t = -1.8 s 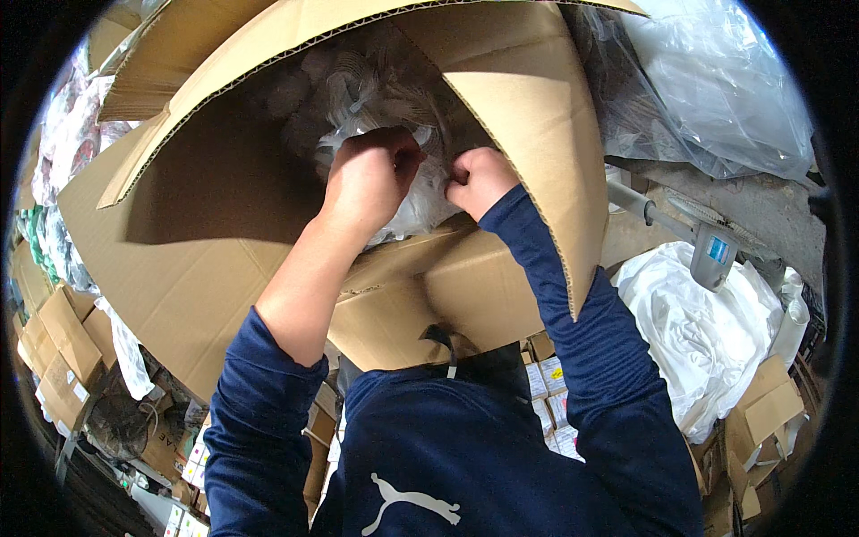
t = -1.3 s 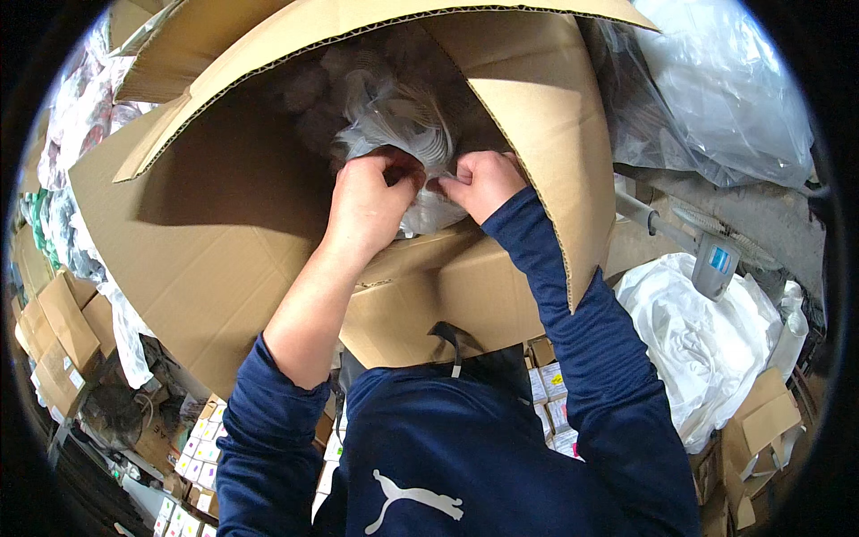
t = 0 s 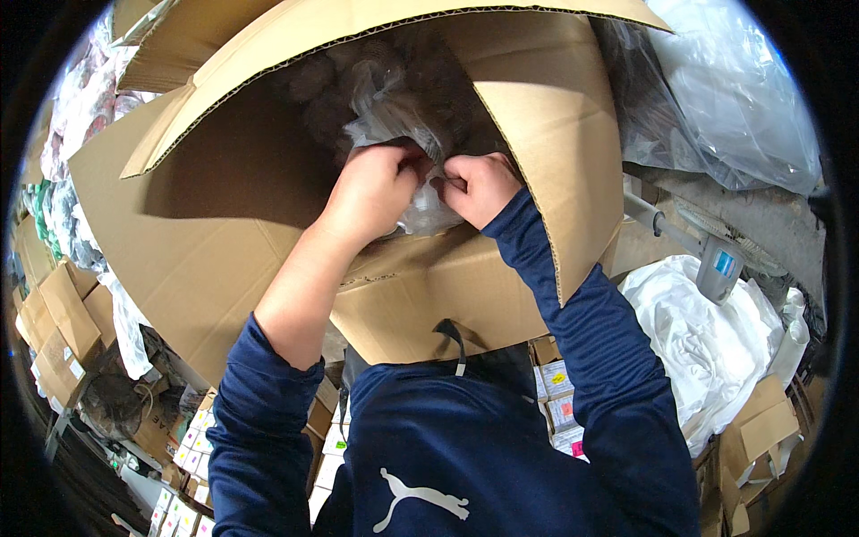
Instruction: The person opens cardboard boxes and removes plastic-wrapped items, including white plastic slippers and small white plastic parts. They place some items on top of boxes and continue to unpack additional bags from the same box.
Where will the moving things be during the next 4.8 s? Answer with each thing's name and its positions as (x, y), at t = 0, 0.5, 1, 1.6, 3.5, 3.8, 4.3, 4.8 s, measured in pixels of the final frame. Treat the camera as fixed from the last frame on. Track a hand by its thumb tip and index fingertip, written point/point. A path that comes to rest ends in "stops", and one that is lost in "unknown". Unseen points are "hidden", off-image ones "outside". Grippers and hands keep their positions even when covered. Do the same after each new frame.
clear plastic bag of small white plastic parts: (403, 145) (400, 146) (400, 160) (396, 150) (397, 161) (395, 156) (410, 164) (399, 163)
left hand: (416, 169)/(423, 160) (419, 181)/(427, 162) (371, 138)/(377, 131) (424, 174)/(420, 162) (398, 191)/(406, 195) (433, 195)/(417, 200) (365, 201)/(358, 203) (374, 208)/(379, 203)
right hand: (434, 185)/(453, 185) (435, 193)/(442, 183) (445, 193)/(464, 194) (447, 192)/(460, 186) (444, 196)/(451, 188) (443, 188)/(445, 177) (480, 156)/(485, 151) (444, 176)/(454, 138)

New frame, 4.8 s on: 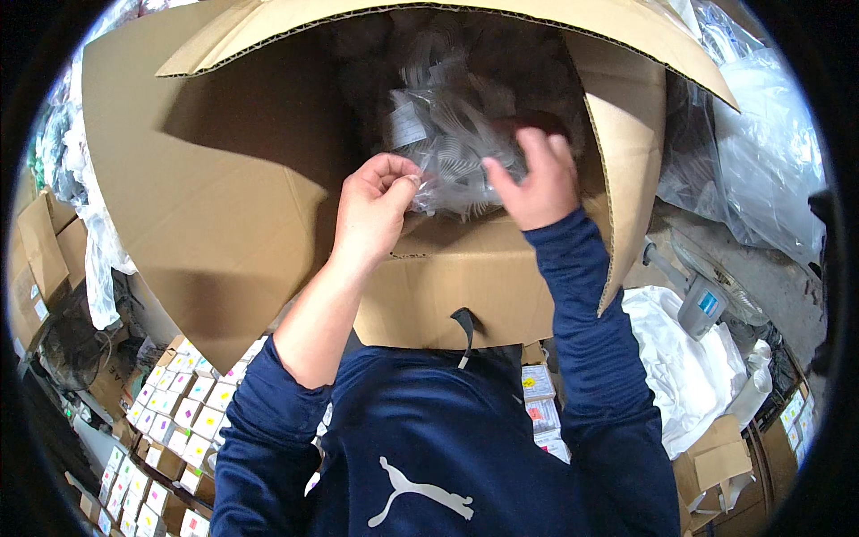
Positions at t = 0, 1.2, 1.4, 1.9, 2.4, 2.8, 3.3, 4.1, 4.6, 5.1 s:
clear plastic bag of small white plastic parts: (448, 141) (433, 148) (443, 145) (471, 154) (463, 166) (443, 165) (473, 147) (469, 168) (461, 179) (475, 166)
left hand: (411, 181)/(416, 176) (375, 193)/(381, 157) (400, 187)/(409, 152) (466, 179)/(452, 168) (466, 221)/(455, 220) (507, 234)/(494, 236) (460, 170)/(455, 164) (497, 215)/(501, 217) (492, 234)/(494, 233) (405, 221)/(400, 217)
right hand: (490, 165)/(510, 131) (444, 194)/(434, 186) (468, 192)/(459, 174) (538, 160)/(546, 162) (531, 144)/(536, 165) (500, 188)/(508, 197) (582, 122)/(572, 134) (559, 195)/(556, 206) (541, 206)/(549, 207) (572, 179)/(584, 182)

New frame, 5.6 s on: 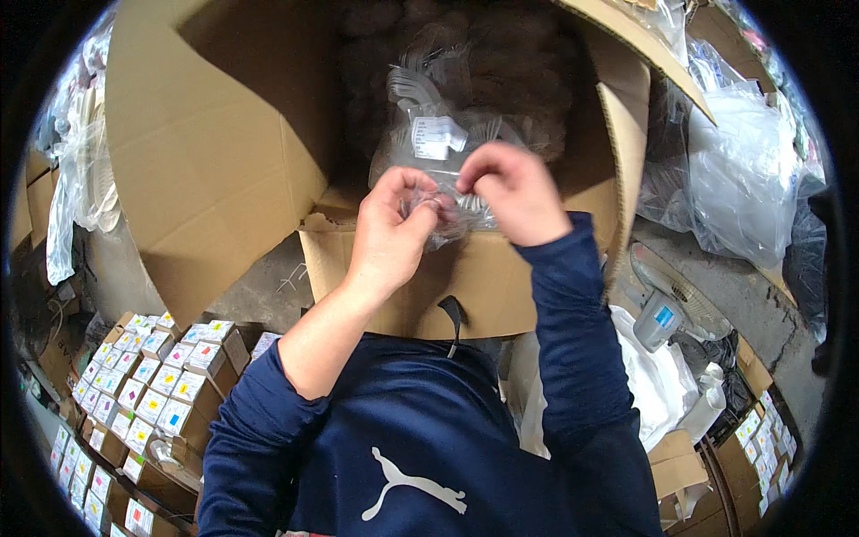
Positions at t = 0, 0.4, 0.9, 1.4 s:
clear plastic bag of small white plastic parts: (439, 154) (463, 145) (471, 150) (465, 156)
left hand: (434, 204)/(434, 189) (452, 167)/(456, 152) (441, 190)/(437, 169) (432, 199)/(435, 171)
right hand: (479, 185)/(463, 180) (527, 164)/(521, 145) (518, 166)/(524, 155) (482, 192)/(478, 186)

